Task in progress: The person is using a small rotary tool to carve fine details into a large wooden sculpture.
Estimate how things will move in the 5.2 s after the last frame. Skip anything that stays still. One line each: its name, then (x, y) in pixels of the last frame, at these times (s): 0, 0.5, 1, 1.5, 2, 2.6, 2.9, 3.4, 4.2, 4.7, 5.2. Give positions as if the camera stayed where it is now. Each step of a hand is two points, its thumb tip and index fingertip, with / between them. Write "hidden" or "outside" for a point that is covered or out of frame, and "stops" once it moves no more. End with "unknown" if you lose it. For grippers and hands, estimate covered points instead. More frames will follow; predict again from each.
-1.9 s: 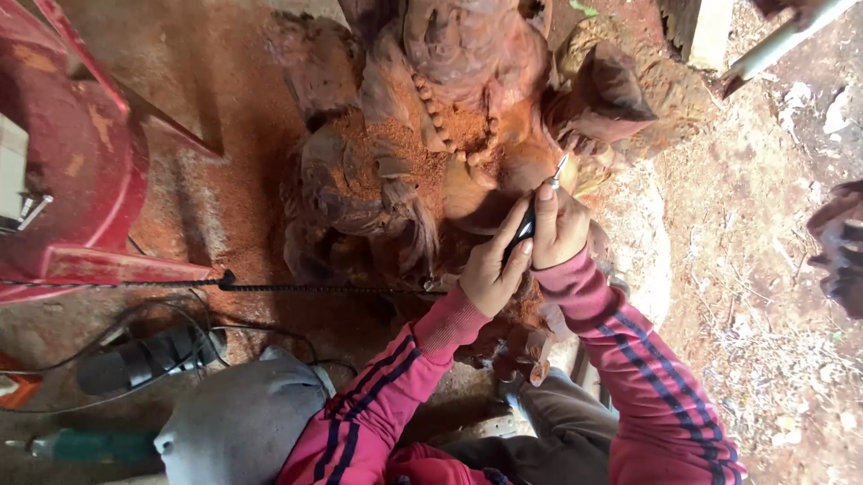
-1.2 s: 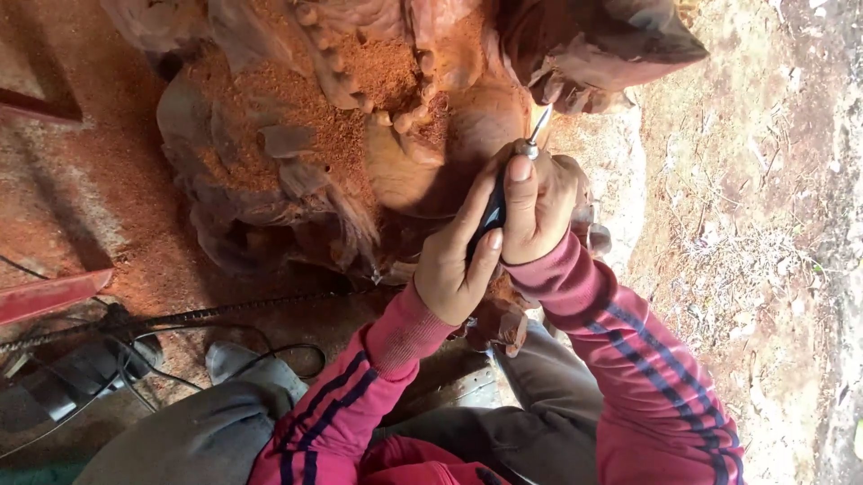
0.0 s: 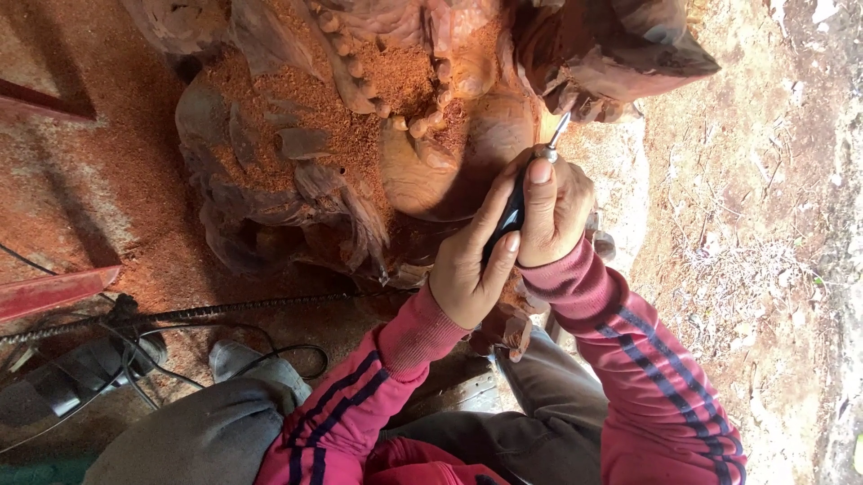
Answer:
right hand: (551, 169)/(517, 182) (547, 166)/(510, 179) (548, 166)/(516, 183) (553, 163)/(518, 181) (555, 158)/(518, 179) (555, 158)/(519, 180) (555, 160)/(519, 176) (550, 157)/(517, 175) (547, 160)/(523, 182) (547, 153)/(514, 178) (525, 150)/(511, 184)

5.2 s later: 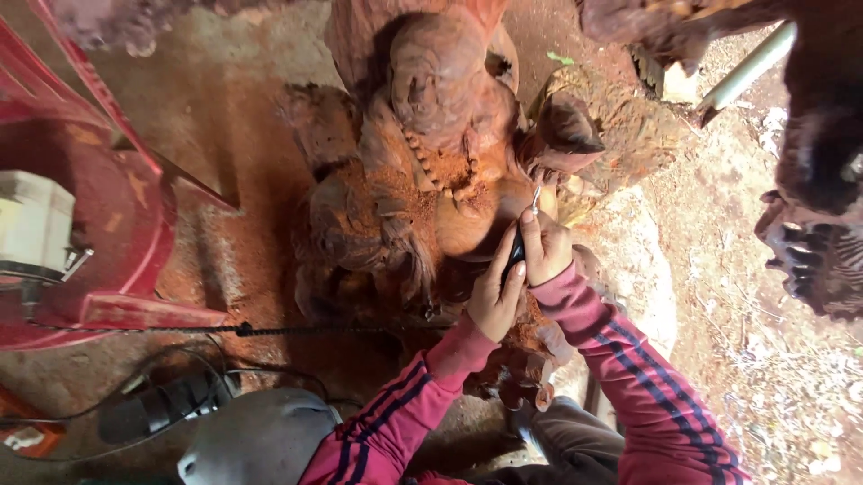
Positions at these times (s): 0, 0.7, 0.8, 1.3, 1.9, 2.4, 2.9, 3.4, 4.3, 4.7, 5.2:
black handheld rotary carving tool: (519, 247) (538, 252) (541, 255) (543, 252) (548, 251) (541, 250) (539, 248) (534, 241) (517, 230) (509, 226) (509, 226)
left hand: (523, 265)/(518, 224) (541, 261)/(528, 224) (540, 260)/(523, 221) (545, 259)/(532, 222) (545, 260)/(532, 217) (545, 261)/(529, 216) (542, 263)/(525, 218) (538, 256)/(519, 211) (515, 253)/(504, 216) (507, 244)/(504, 205) (504, 244)/(502, 208)
right hand: (529, 215)/(523, 241) (525, 205)/(536, 232) (526, 207)/(540, 235) (529, 205)/(540, 230) (540, 205)/(534, 221) (532, 207)/(534, 220) (532, 207)/(540, 225) (532, 202)/(540, 222) (515, 201)/(526, 222) (512, 185)/(520, 216) (518, 191)/(522, 222)

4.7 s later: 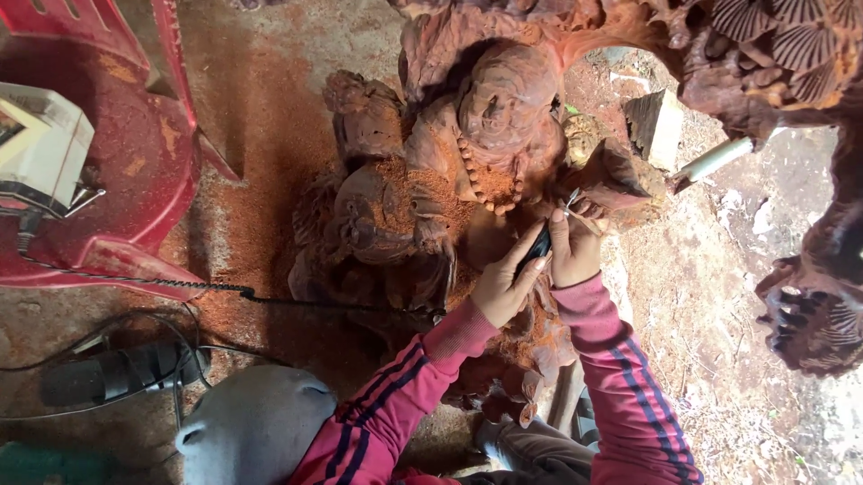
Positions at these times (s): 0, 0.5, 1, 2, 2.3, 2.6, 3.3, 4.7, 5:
black handheld rotary carving tool: (539, 244) (537, 244) (535, 243) (510, 240) (513, 196) stops
left hand: (538, 260)/(540, 224) (534, 260)/(536, 226) (530, 257)/(530, 229) (513, 254)/(536, 216) (510, 210)/(542, 184) (503, 201)/(537, 185) (496, 204)/(529, 183) stops
right hand: (549, 207)/(546, 237) (550, 213)/(544, 243) (546, 213)/(541, 243) (528, 222)/(519, 242) (535, 193)/(505, 197) (531, 195)/(504, 198) (516, 189)/(496, 194) (528, 191)/(506, 198) (532, 190)/(510, 197)

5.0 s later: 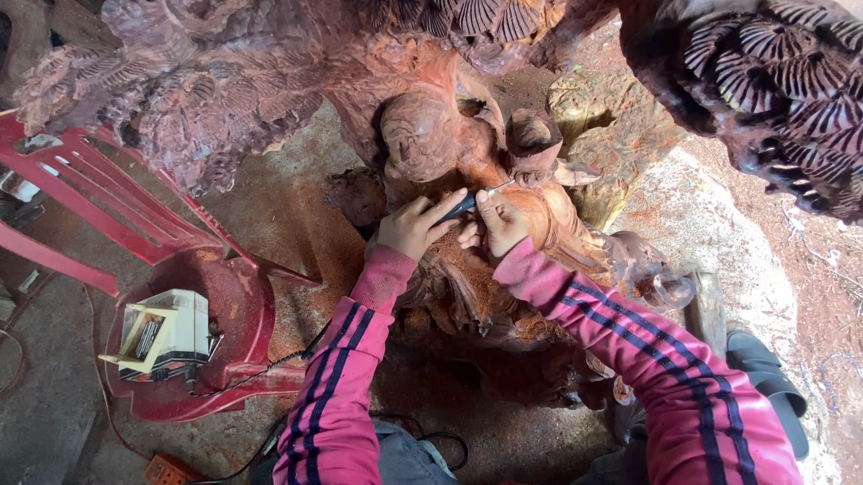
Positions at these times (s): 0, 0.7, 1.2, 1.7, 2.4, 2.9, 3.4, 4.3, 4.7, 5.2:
black handheld rotary carving tool: (460, 207) (496, 211) (477, 236) (511, 252) (508, 244) (510, 238) (515, 241) (498, 244) stops
left hand: (455, 225)/(463, 196) (477, 228)/(488, 201) (477, 255)/(482, 218) (511, 265)/(495, 233) (498, 259)/(488, 225) (494, 253)/(483, 218) (497, 256)/(488, 223) stops
right hand: (481, 194)/(471, 208) (483, 228)/(472, 207) (490, 210)/(474, 226) (504, 221)/(500, 233) (521, 208)/(524, 230) (535, 200)/(535, 223) (532, 206)/(534, 228) (502, 216)/(508, 238) stops

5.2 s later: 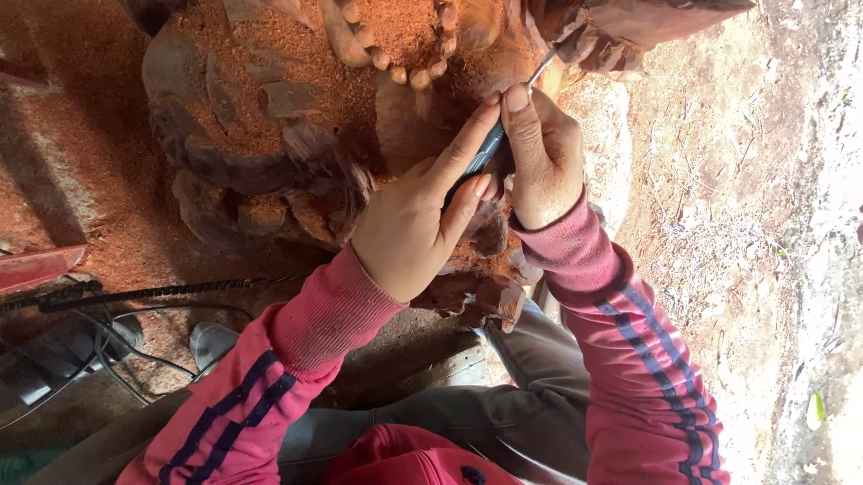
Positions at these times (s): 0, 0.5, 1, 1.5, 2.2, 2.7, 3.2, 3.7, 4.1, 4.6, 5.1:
black handheld rotary carving tool: (484, 151) (485, 150) (486, 153) (487, 153) (491, 160) (494, 172) (518, 168) (530, 172) (530, 175) (532, 172) (523, 180)
left hand: (484, 182)/(490, 116) (487, 183)/(490, 112) (487, 185)/(489, 117) (488, 186)/(490, 118) (489, 187)/(494, 123) (498, 193)/(498, 115) (522, 194)/(517, 121) (528, 199)/(530, 125) (537, 202)/(536, 121) (534, 193)/(532, 110) (526, 201)/(527, 122)
right hand: (514, 92)/(498, 134) (514, 91)/(500, 136) (514, 94)/(491, 132) (514, 89)/(491, 133) (522, 100)/(489, 132) (521, 104)/(485, 134) (538, 105)/(513, 130) (558, 107)/(520, 126) (555, 107)/(520, 127) (558, 100)/(521, 125) (545, 107)/(518, 134)

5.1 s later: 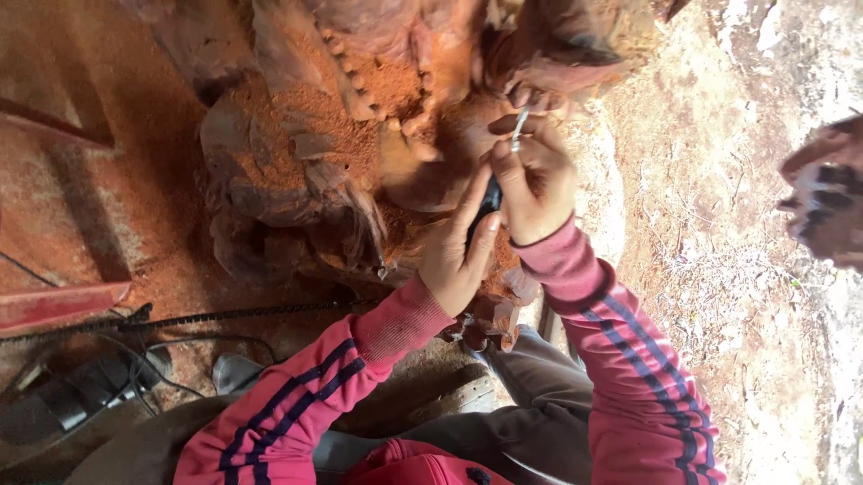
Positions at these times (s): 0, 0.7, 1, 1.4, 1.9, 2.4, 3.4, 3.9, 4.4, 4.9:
black handheld rotary carving tool: (491, 198) (503, 212) (492, 212) (465, 199) (456, 177) (433, 155) (453, 154) (504, 218) (548, 221) (541, 206)
left hand: (492, 213)/(487, 153) (521, 251)/(509, 182) (520, 247)/(520, 186) (494, 246)/(497, 177) (493, 225)/(498, 162) (462, 202)/(495, 145) (459, 196)/(500, 152) (528, 257)/(519, 184) (556, 227)/(528, 158) (551, 218)/(531, 165)
right hand: (502, 142)/(487, 165) (498, 151)/(485, 182) (510, 147)/(482, 176) (478, 135)/(451, 167) (463, 116)/(440, 143) (457, 109)/(423, 116) (478, 119)/(441, 115) (509, 167)/(485, 187) (533, 167)/(544, 187) (535, 154)/(537, 166)

